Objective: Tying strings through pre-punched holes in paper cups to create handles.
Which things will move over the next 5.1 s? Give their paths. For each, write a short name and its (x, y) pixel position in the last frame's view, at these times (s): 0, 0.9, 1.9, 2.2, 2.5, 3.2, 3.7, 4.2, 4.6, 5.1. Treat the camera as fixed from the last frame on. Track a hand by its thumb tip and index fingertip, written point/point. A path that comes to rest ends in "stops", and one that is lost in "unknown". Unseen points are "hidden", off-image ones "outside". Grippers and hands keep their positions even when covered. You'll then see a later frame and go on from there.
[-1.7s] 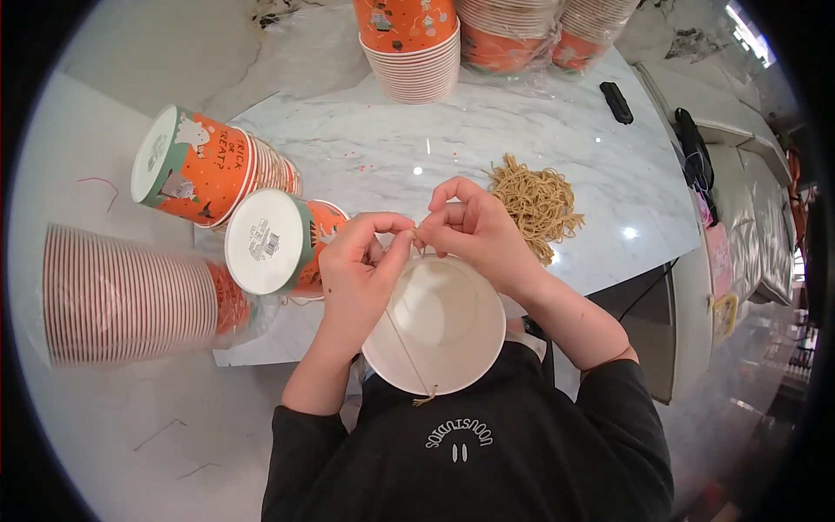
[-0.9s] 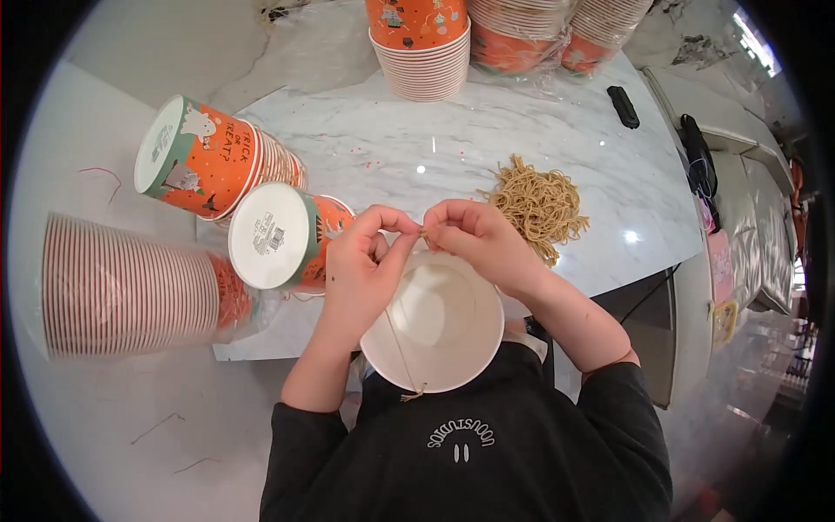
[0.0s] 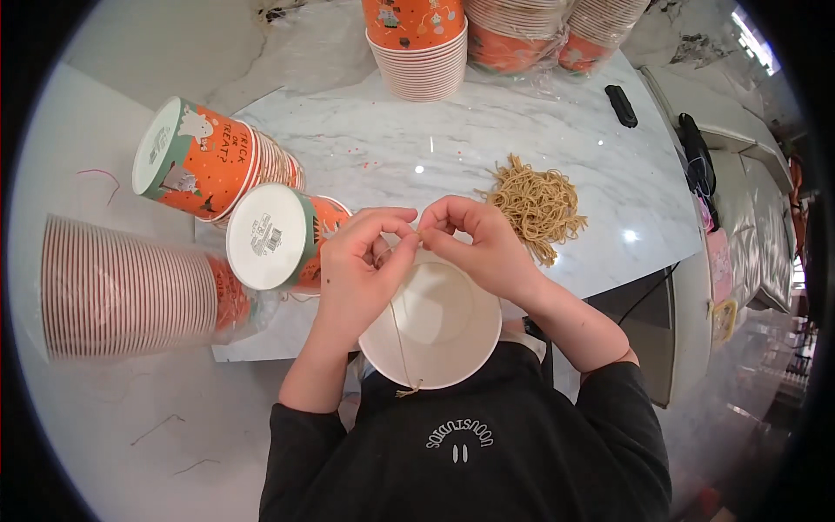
orange Halloween paper cup: (431, 318) (431, 323) (359, 294) (259, 164) (265, 237) (266, 252) stops
orange Halloween paper cup: (414, 21) (414, 21) (414, 21) (414, 21) (414, 21) (371, 19) outside (611, 75) (536, 98) (540, 85)
orange Halloween paper cup: hidden hidden hidden hidden hidden hidden (361, 48) (375, 8) outside (397, 171)
piece of tan twine: (398, 333) (399, 331) (248, 410) (258, 304) hidden hidden hidden hidden hidden hidden
left hand: (407, 241)/(409, 235) (403, 256)/(395, 236) (265, 497)/(238, 483) (358, 413)/(346, 340) (352, 405)/(314, 322) (371, 432)/(353, 356) (394, 320)/(367, 242) (444, 59)/(291, 31) (407, 11)/(250, 7) (350, 182)/(406, 159)
right hand: (424, 236)/(423, 236) (418, 265)/(414, 255) (411, 215)/(396, 206) (311, 234)/(271, 169) (288, 291)/(256, 264) (379, 54)/(394, 5) outside (590, 116)/(637, 99) (527, 130)/(549, 98) (581, 114)/(541, 119)

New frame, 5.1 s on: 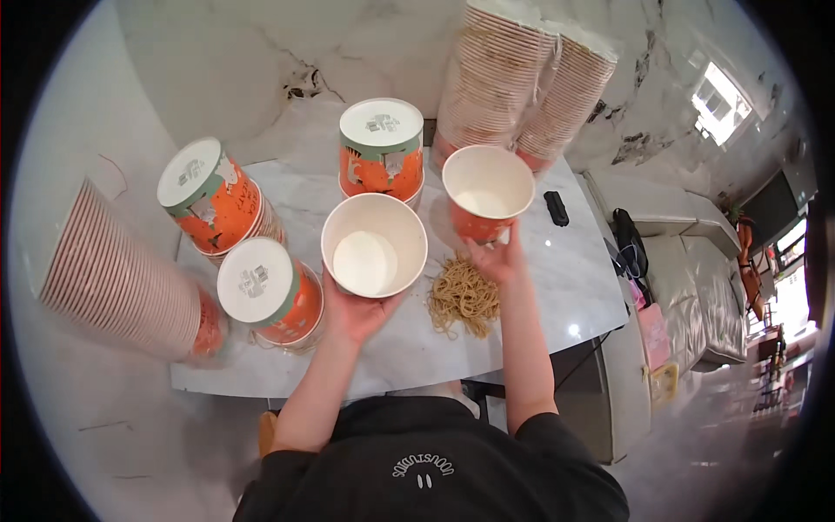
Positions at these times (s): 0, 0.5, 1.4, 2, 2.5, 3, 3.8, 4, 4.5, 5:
orange Halloween paper cup: (487, 193) (507, 206) (529, 205) stops
orange Halloween paper cup: (373, 248) (345, 212) (288, 164) stops
orange Halloween paper cup: (381, 147) (381, 147) (376, 102) (444, 214) (448, 208) stops
orange Halloween paper cup: hidden hidden (381, 168) (370, 87) (357, 294) (373, 237) (356, 205) (355, 188) stops
orange Halloween paper cup: hidden hidden hidden hidden (391, 139) (391, 139) (401, 33) (442, 84) (365, 309) (319, 256)
orange Halloween paper cup: hidden hidden hidden hidden hidden hidden (391, 122) (393, 121) (398, 118) (390, 39)
left hand: (330, 254)/(375, 244) (318, 225)/(364, 218) (377, 224)/(392, 219) (315, 139)/(318, 116) (370, 349)/(376, 333) (380, 291)/(395, 285) (369, 242)/(376, 209) (387, 255)/(320, 179) (355, 373)/(305, 321) (341, 306)/(302, 277)
right hand: (519, 217)/(487, 221) (534, 227)/(521, 230) (379, 99)/(440, 70) (522, 234)/(477, 217) (482, 234)/(442, 228) (411, 150)/(464, 113) (408, 31)/(458, 10) (528, 111)/(479, 96) (402, 130)/(440, 99) (391, 50)/(454, 14)

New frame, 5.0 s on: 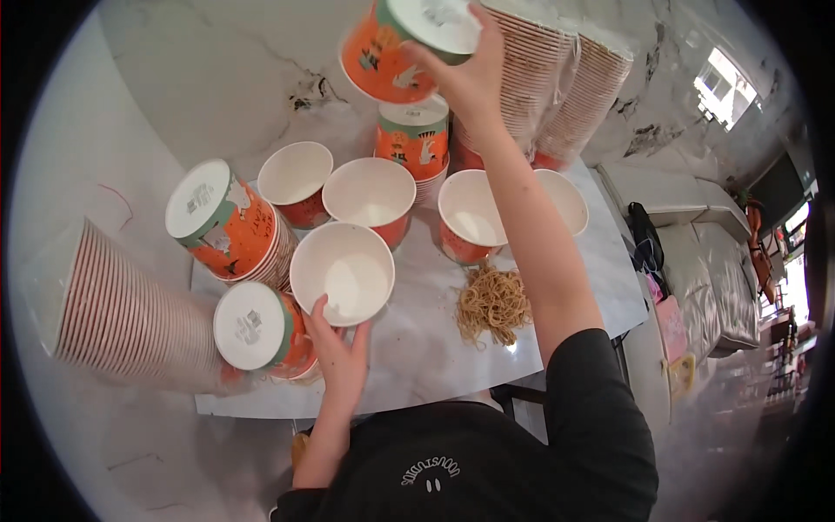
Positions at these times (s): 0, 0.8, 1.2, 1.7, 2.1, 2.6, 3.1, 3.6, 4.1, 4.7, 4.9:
orange Halloween paper cup: (342, 274) (325, 264) stops
orange Halloween paper cup: (407, 47) (425, 299) stops
piece of tan twine: hidden hidden hidden (482, 337) (481, 380) (475, 338) (496, 347) (478, 330) (473, 348) (443, 357) (454, 355)
left hand: (368, 323)/(326, 296) (361, 352)/(314, 316) (421, 381)/(420, 351) (458, 408)/(471, 383) (470, 390)/(476, 356) (465, 360)/(462, 338) (476, 369)/(470, 367) (489, 379)/(487, 349) (482, 365)/(471, 347) (448, 357)/(434, 341) (441, 354)/(415, 334)
right hand: (407, 58)/(470, 17) (433, 334)/(415, 352) (480, 355)/(487, 348) (481, 357)/(483, 342) (496, 374)/(506, 355) (488, 348)/(502, 325) (523, 309)/(536, 293) (492, 329)/(498, 318) (482, 332)/(487, 319) (444, 371)/(439, 317) (448, 370)/(441, 345)

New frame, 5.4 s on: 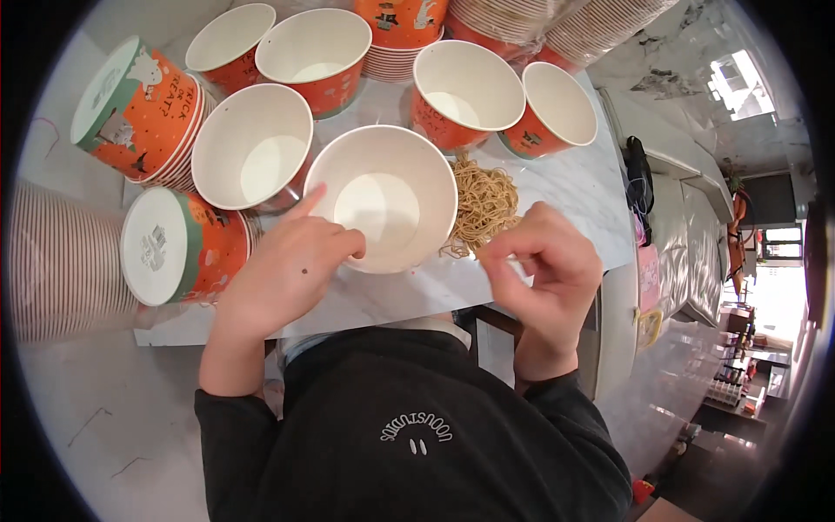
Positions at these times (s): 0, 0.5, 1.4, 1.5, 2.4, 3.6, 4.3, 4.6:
orange Halloween paper cup: (381, 200) (387, 235) (383, 240) (381, 242) (368, 228) (365, 325) (368, 313) (370, 317)
piece of tan twine: (463, 251) (416, 243) (416, 240) (417, 241) (400, 268) (396, 279) (405, 253) (411, 235)
left hand: (336, 265)/(361, 244) (394, 278)/(409, 212) (397, 244)/(412, 230) (399, 245)/(412, 233) (385, 264)/(385, 250) (381, 308)/(382, 298) (374, 263)/(381, 267) (388, 244)/(397, 250)
right hand: (487, 259)/(488, 246) (432, 255)/(427, 242) (432, 255)/(432, 239) (432, 256)/(433, 240) (403, 279)/(401, 244) (407, 271)/(408, 263) (435, 269)/(441, 253) (449, 235)/(424, 207)

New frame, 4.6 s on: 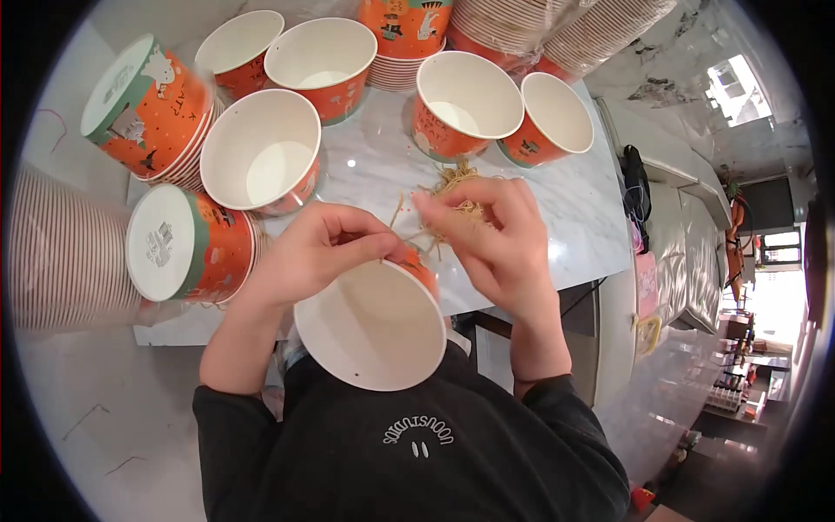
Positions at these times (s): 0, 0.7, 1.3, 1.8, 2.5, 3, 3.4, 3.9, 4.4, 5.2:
orange Halloween paper cup: (372, 317) (392, 321) (393, 307) (394, 306) (393, 310) (394, 320) (397, 312) stops
piece of tan twine: (412, 236) (399, 224) (394, 226) (391, 225) (390, 236) (395, 243) (398, 234) (403, 231) (398, 239) (389, 237)
left hand: (390, 245)/(399, 251) (392, 242)/(404, 231) (396, 238)/(402, 201) (380, 232)/(391, 201) (376, 242)/(379, 234) (385, 221)/(389, 232) (389, 227)/(391, 223) (391, 226)/(396, 228) (392, 226)/(395, 231) (360, 228)/(358, 227)
right hand: (449, 237)/(425, 209) (409, 224)/(405, 214) (409, 233)/(406, 219) (407, 223)/(404, 205) (399, 236)/(402, 229) (408, 239)/(413, 232) (409, 245)/(400, 223) (412, 238)/(417, 229) (407, 245)/(413, 235) (415, 257)/(420, 249)

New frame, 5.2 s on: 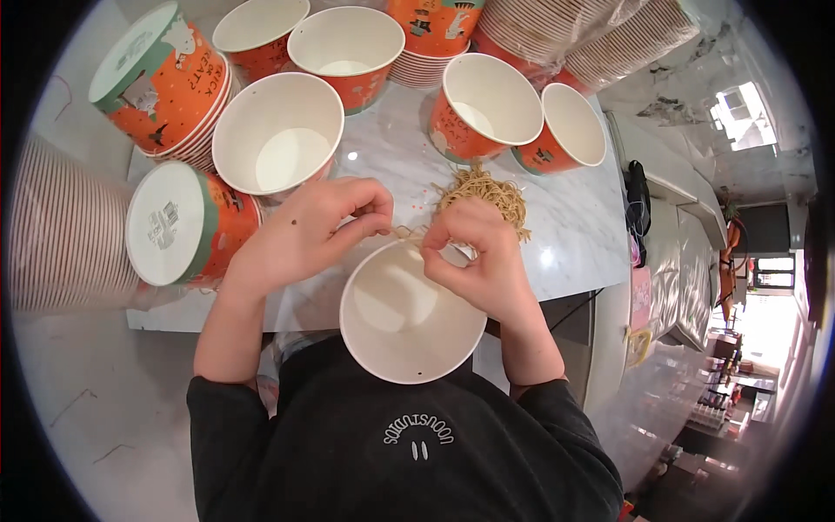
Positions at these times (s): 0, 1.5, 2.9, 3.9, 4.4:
piece of tan twine: (408, 235) (442, 193) (452, 236) (467, 266) (419, 263)
left hand: (379, 223)/(377, 222) (372, 214)/(381, 205) (399, 279)/(415, 263) (432, 288)/(430, 279) (417, 263)/(407, 249)
right hand: (432, 256)/(438, 248) (563, 167)/(544, 160) (590, 178)/(562, 145) (506, 232)/(504, 219) (430, 274)/(430, 236)

